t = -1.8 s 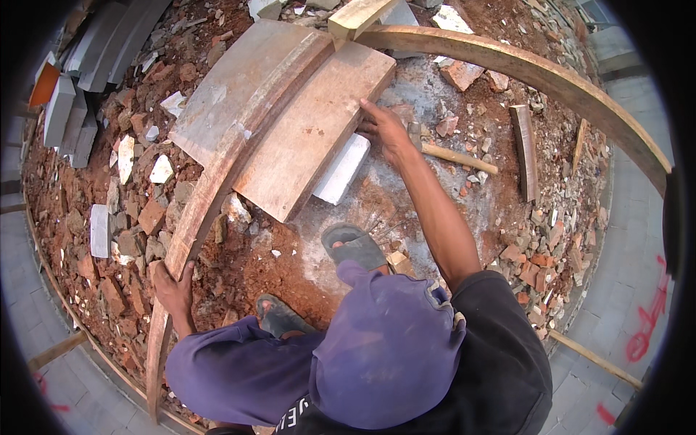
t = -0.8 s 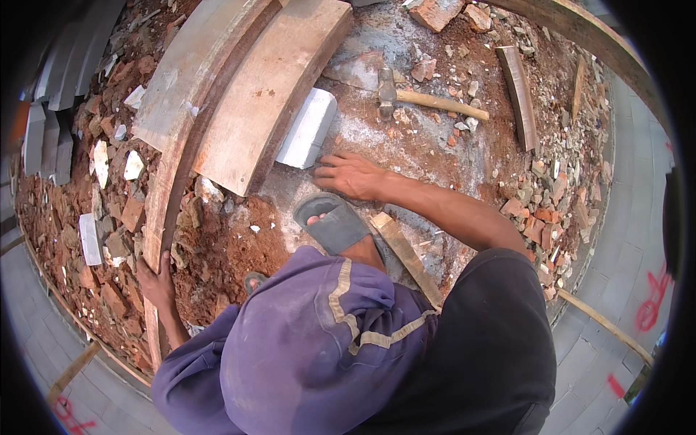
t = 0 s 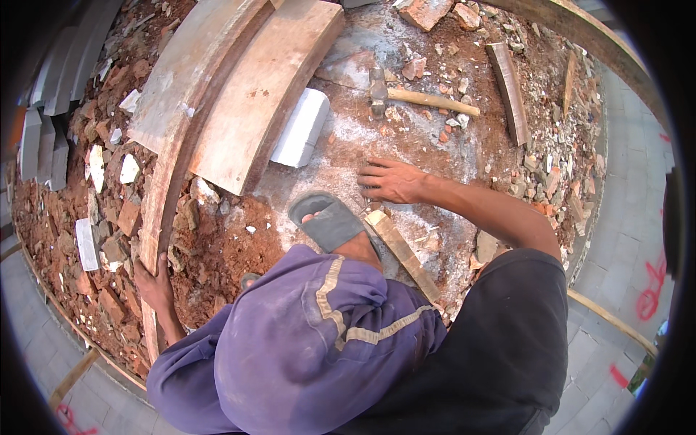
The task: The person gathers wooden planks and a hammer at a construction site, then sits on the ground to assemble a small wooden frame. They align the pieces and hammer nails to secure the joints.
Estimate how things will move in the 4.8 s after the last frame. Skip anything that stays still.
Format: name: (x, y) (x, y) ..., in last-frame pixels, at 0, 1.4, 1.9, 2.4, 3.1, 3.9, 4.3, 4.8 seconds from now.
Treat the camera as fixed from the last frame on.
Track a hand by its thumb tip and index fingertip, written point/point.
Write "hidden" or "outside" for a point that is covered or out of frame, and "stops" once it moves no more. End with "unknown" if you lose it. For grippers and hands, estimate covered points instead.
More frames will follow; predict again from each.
left hand: (161, 255)/(136, 261) (170, 256)/(142, 260) (172, 254)/(146, 260) (173, 254)/(148, 259) (178, 258)/(151, 262) (173, 258)/(153, 262) (128, 280)/(133, 268) (158, 345)/(190, 323)
right hand: (377, 200)/(363, 193) (303, 74)/(327, 65) (300, 74)/(330, 72) outside outside (253, 161)/(221, 174) (328, 226)/(298, 223) (368, 257)/(369, 247)

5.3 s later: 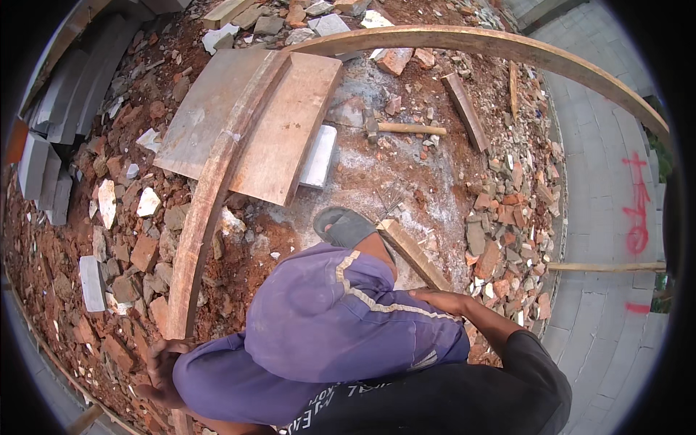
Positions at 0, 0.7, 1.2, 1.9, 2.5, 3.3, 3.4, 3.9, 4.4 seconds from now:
short wooden plank: (415, 257) (405, 248) (358, 148) (309, 141) (262, 49) (269, 55) (271, 53) (282, 41) (281, 43)
left hand: (140, 387)/(167, 335) (208, 353)/(193, 301) (198, 286)/(187, 253) (332, 208)/(273, 191) (262, 104)/(226, 95) (259, 94)/(233, 78) (261, 89)/(237, 74) (272, 77)/(247, 64) (271, 78)/(246, 65)
right hand: (411, 290)/(403, 298) (413, 267)/(421, 250) (357, 168)/(362, 150) (298, 168)/(296, 163) (329, 157)/(324, 144) (348, 166)/(345, 160) (349, 166)/(346, 161) (346, 161)/(343, 156) (339, 155)/(335, 148)

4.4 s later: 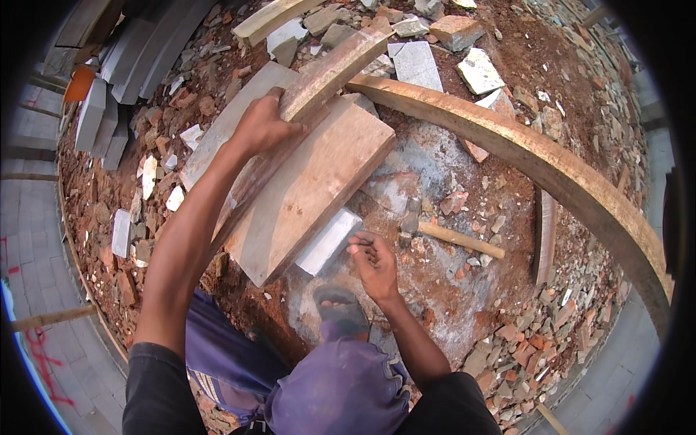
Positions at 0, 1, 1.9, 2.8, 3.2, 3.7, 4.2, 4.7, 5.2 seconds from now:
short wooden plank: (329, 76) (316, 91) (290, 113) (297, 108) (295, 112) (310, 97) (309, 96) (304, 93) (302, 95)
steel nail: hidden hidden hidden hidden hidden hidden (400, 244) (278, 114) (261, 117)
left hand: (303, 127)/(282, 98) (287, 138)/(264, 106) (277, 160)/(249, 135) (263, 128)/(263, 113) (265, 127)/(266, 99) (266, 126)/(272, 94) (266, 124)/(276, 92) (267, 116)/(273, 111) (259, 110)/(264, 110)
right hand: (352, 248)/(357, 232) (301, 100)/(304, 84) (280, 123)/(297, 92) (395, 306)/(396, 302) (398, 302)/(398, 301) (400, 303)/(398, 300) (403, 252)/(405, 242) (289, 129)/(294, 124) (283, 131)/(282, 120)

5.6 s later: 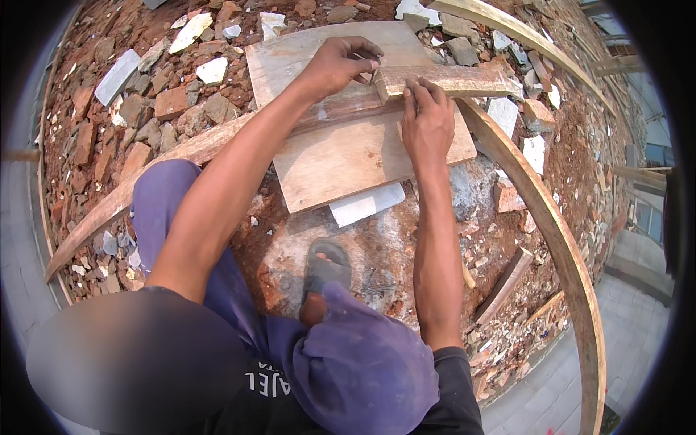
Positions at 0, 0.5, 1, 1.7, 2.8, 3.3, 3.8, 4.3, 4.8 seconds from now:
hammer with wooden handle: (467, 275) (467, 275) (467, 275) (467, 275) (443, 244) (527, 87) (503, 81) (450, 99) (467, 84)
steel nail: (375, 72) (378, 63) (395, 51) (407, 71) (405, 62) (408, 64) (403, 65) (405, 68) (401, 73)
left hand: (378, 65)/(379, 58) (382, 68)/(380, 60) (404, 59)/(407, 50) (401, 71)/(398, 64) (396, 72)/(395, 65) (400, 75)/(401, 65) (397, 74)/(395, 65) (397, 77)/(398, 69) (386, 113)/(365, 78)
right hand: (409, 93)/(410, 83) (409, 93)/(410, 82) (405, 93)/(407, 82) (406, 93)/(410, 83) (427, 253)/(426, 248) (506, 73)/(525, 48) (483, 76)/(491, 62) (441, 113)/(450, 102) (443, 121)/(451, 111)

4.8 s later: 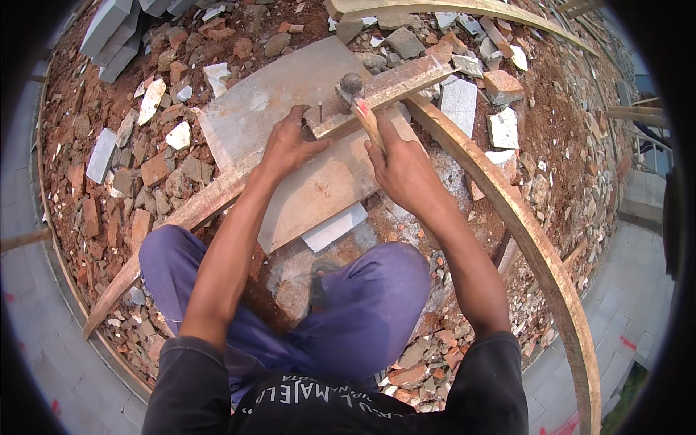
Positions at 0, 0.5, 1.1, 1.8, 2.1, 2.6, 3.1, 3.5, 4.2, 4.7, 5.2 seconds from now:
short wooden plank: (383, 92) (386, 96) (386, 96) (371, 105) (393, 98) (395, 95) (406, 94) (385, 95) (387, 96) (383, 93) (380, 90)
hammer with wooden handle: (368, 120) (388, 94) (363, 106) (295, 37) (300, 87) (306, 113) (285, 89) hidden (291, 2) hidden hidden
left hand: (330, 143)/(306, 112) (330, 144)/(308, 115) (329, 141)/(312, 111) (332, 143)/(317, 113) (338, 143)/(323, 112) (338, 147)/(323, 117) (340, 143)/(326, 113) (335, 139)/(319, 111) (337, 140)/(321, 110) (336, 138)/(319, 110) (331, 135)/(314, 106)
right hand: (372, 147)/(381, 132) (369, 153)/(380, 130) (354, 154)/(371, 132) (352, 118)/(380, 136) (350, 152)/(374, 162) (355, 164)/(379, 173) (348, 146)/(370, 152) outside (364, 107)/(391, 106) outside outside/(473, 7)

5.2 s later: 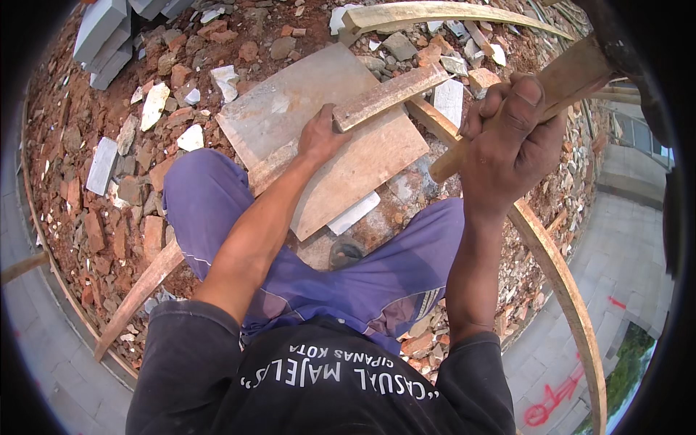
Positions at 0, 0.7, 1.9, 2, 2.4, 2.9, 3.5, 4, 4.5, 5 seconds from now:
short wooden plank: (390, 95) (397, 95) (392, 94) (403, 89) (398, 89) (394, 89) (392, 85) (348, 107) (369, 102) (400, 102)
hammer with wooden handle: (565, 78) (578, 163) (411, 126) (377, 131) (540, 154) (467, 145) (444, 217) (434, 242) stops
steel nail: hidden hidden hidden hidden hidden hidden hidden hidden (375, 266) (401, 199)
left hand: (349, 133)/(332, 107) (356, 135)/(340, 112) (358, 129)/(342, 103) (357, 128)/(341, 102) (354, 131)/(338, 107) (354, 127)/(333, 99) (349, 126)/(326, 90) (352, 126)/(329, 91) (353, 124)/(335, 90) (370, 171)/(366, 153)
right hand: (518, 76)/(504, 85) (544, 161)/(551, 110) (389, 145)/(408, 143) (375, 152)/(391, 160) (477, 132)/(471, 110) (463, 169)/(476, 180) (450, 241)/(453, 237) (400, 250)/(403, 244) (373, 264)/(376, 265) (408, 213)/(410, 206)

